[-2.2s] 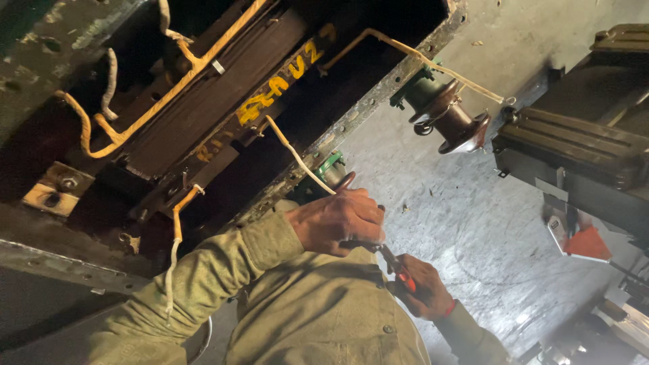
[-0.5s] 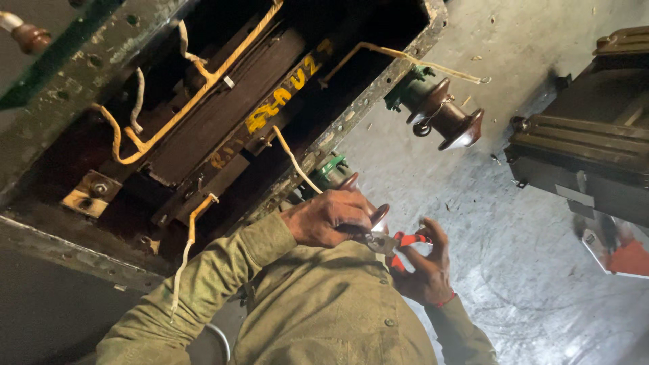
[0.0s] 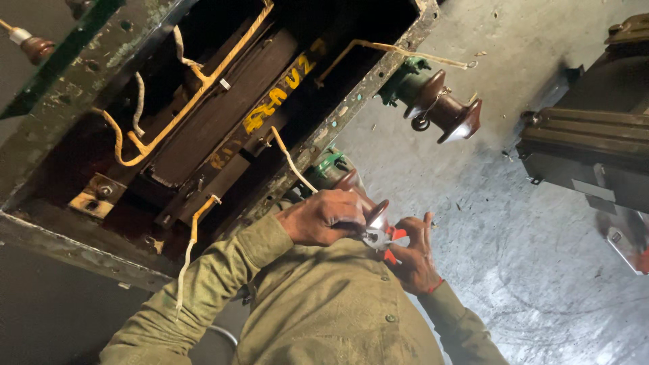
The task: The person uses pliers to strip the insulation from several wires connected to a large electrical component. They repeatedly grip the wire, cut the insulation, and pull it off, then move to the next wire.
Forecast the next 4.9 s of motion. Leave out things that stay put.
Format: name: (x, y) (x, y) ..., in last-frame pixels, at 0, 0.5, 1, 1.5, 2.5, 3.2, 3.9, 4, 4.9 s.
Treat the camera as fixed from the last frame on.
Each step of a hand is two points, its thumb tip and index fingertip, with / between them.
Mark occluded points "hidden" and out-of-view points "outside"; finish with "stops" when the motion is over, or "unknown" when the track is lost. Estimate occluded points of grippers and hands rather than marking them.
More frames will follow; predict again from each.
red-handled pliers: (385, 241) (426, 230) (461, 238) (386, 229) (393, 273) (403, 276) (416, 299) (419, 304) (413, 316)
cream insulated lead wire: (292, 165) (284, 169) (439, 140) stops
cream insulated lead wire: (190, 249) (190, 249) (190, 249) (219, 155) (313, 219) (319, 218) (322, 217) (322, 220) (319, 225)
left hand: (357, 237)/(362, 224) (353, 221)/(359, 202) (289, 229)/(279, 219) (209, 135)/(205, 121) (355, 252)/(388, 245) (366, 264)/(401, 256) (381, 280)/(408, 262) (384, 280)/(405, 264) (384, 291)/(394, 274)
right hand: (380, 266)/(384, 251) (408, 276)/(402, 259) (430, 269)/(425, 260) (377, 265)/(378, 255) (377, 292)/(396, 294) (383, 284)/(403, 289) (433, 346)/(401, 301) (439, 344)/(401, 306) (402, 356)/(399, 321)

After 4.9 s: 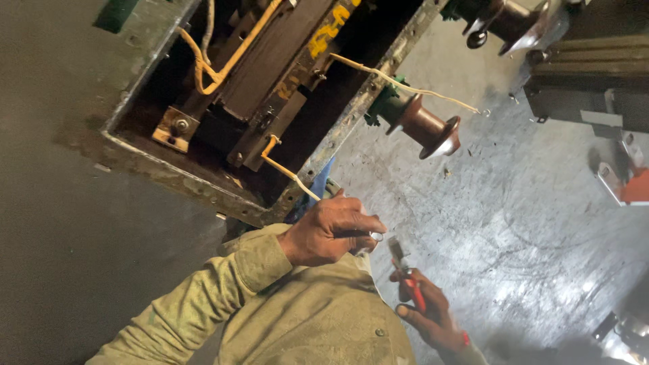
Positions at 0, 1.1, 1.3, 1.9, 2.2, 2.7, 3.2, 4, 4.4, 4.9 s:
red-handled pliers: (407, 275) (406, 279) (402, 282) (408, 280) (407, 278) (396, 275) (410, 268) (407, 257) (408, 256) (404, 246)
left hand: (371, 249)/(381, 233) (373, 252)/(380, 242) (372, 250)/(381, 241) (362, 247)/(374, 241) (371, 259)/(372, 245) (369, 257)/(372, 247) (372, 260)/(376, 247) (367, 257)/(377, 241) (357, 247)/(381, 239) (369, 241)/(382, 231)
right hand: (396, 311)/(394, 280) (417, 323)/(393, 281) (394, 317)/(388, 280) (423, 322)/(399, 295) (417, 321)/(393, 291) (407, 321)/(388, 282) (396, 300)/(409, 288) (398, 263)/(409, 263) (399, 258)/(406, 265) (384, 266)/(401, 267)

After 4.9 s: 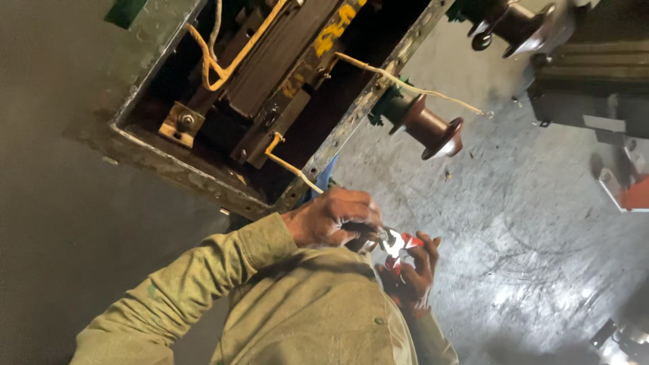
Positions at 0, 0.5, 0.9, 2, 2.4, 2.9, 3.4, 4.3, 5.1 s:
red-handled pliers: (400, 246) (407, 248) (419, 264) (244, 298) (130, 271) (92, 50) outside hidden hidden
cream insulated lead wire: (309, 182) (317, 167) (350, 150) (350, 150) hidden hidden hidden hidden hidden
left hand: (367, 237)/(381, 227) (382, 218)/(399, 192) (363, 205)/(348, 162) (155, 330)/(139, 299) (3, 333)/(2, 282) outside unknown
right hand: (379, 265)/(395, 267) (390, 279)/(387, 268) (403, 294)/(401, 289) (227, 320)/(235, 310) (77, 270)/(90, 259) (75, 73)/(87, 65) outside unknown

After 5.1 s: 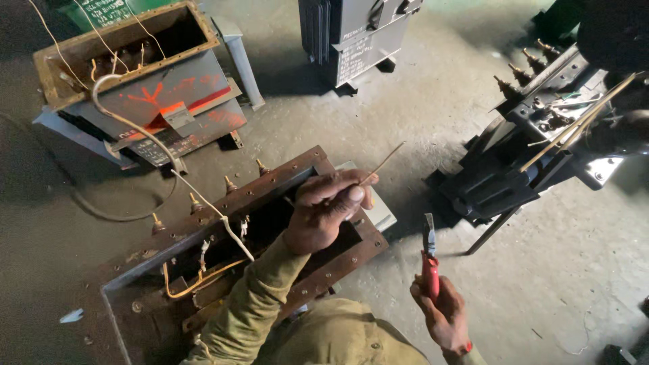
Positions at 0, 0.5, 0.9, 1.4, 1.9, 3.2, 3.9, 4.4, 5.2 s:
red-handled pliers: (430, 259) (436, 227) (425, 217) (489, 209) (448, 228) (444, 265) (448, 276) (454, 287) (472, 321)
twisted paper-wrapped lead wire: (365, 180) (381, 195) (384, 199) (386, 199) (391, 205) (415, 246) (421, 252) (435, 263) (415, 265)
left hand: (357, 192)/(371, 181) (358, 197)/(373, 190) (358, 199)/(372, 194) (365, 205)/(377, 204) (371, 206)/(385, 208) (414, 241)/(436, 232) (420, 248)/(439, 244) (420, 255)/(449, 249) (422, 260)/(428, 263)
right hand: (418, 293)/(419, 280) (423, 265)/(434, 244) (414, 260)/(422, 233) (464, 250)/(477, 223) (438, 264)/(446, 237) (428, 297)/(445, 284) (430, 311)/(442, 297) (432, 311)/(449, 301) (440, 347)/(457, 325)

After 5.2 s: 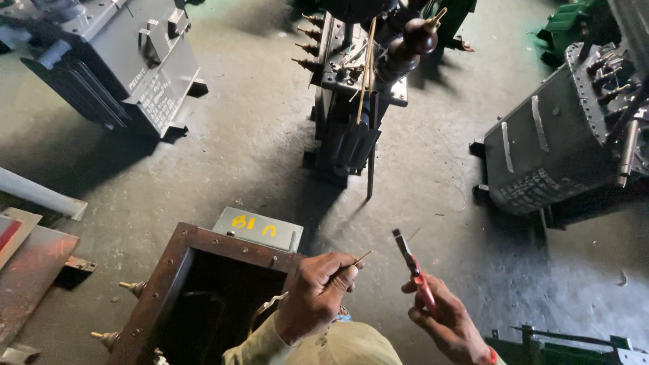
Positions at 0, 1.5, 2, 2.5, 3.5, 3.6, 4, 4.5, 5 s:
red-handled pliers: (415, 270) (394, 303) (362, 285) (389, 225) (424, 251) (419, 251) (441, 260) (410, 305) (410, 304)
twisted paper-wrapped lead wire: (350, 266) hidden hidden (289, 303) (290, 304) (290, 311) (294, 300) (282, 297) (282, 295)
left hand: (354, 269)/(359, 266) (416, 284)/(407, 276) (415, 292)/(399, 289) (355, 301)/(358, 305) (371, 291)/(368, 275) (375, 291)/(372, 287) (372, 287)/(370, 269) (369, 295)/(373, 278) (371, 300)/(374, 281)
right hand: (410, 309)/(408, 281) (404, 346)/(408, 336) (361, 319)/(352, 318) (374, 277)/(364, 262) (386, 285)/(382, 276) (392, 288)/(384, 279) (438, 277)/(425, 264) (390, 333)/(411, 314) (391, 323)/(409, 307)

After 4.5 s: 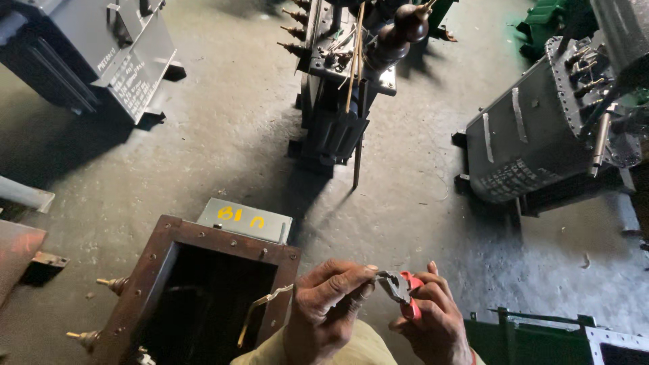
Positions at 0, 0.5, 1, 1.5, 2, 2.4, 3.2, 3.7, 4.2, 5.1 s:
red-handled pliers: (405, 295) (405, 294) (416, 311) (446, 337) (456, 357) (447, 336) (441, 348) (461, 353) (461, 353) (460, 332)
twisted paper-wrapped lead wire: (282, 291) (283, 289) (286, 300) (298, 294) (302, 293) (302, 303) (305, 295) stops
left hand: (369, 287)/(374, 270) (372, 292)/(376, 273) (384, 310)/(387, 280) (391, 344)/(392, 307) (391, 349)/(391, 328) (399, 334)/(394, 297) (397, 323)/(402, 298) (394, 319)/(401, 300) (391, 325)/(399, 310) (407, 346)/(393, 319)
right hand: (385, 323)/(406, 304) (386, 313)/(404, 298) (415, 342)/(407, 312) (489, 364)/outside outside outside/(441, 356) outside/(423, 335) outside/(452, 357) outside outside/(465, 357)

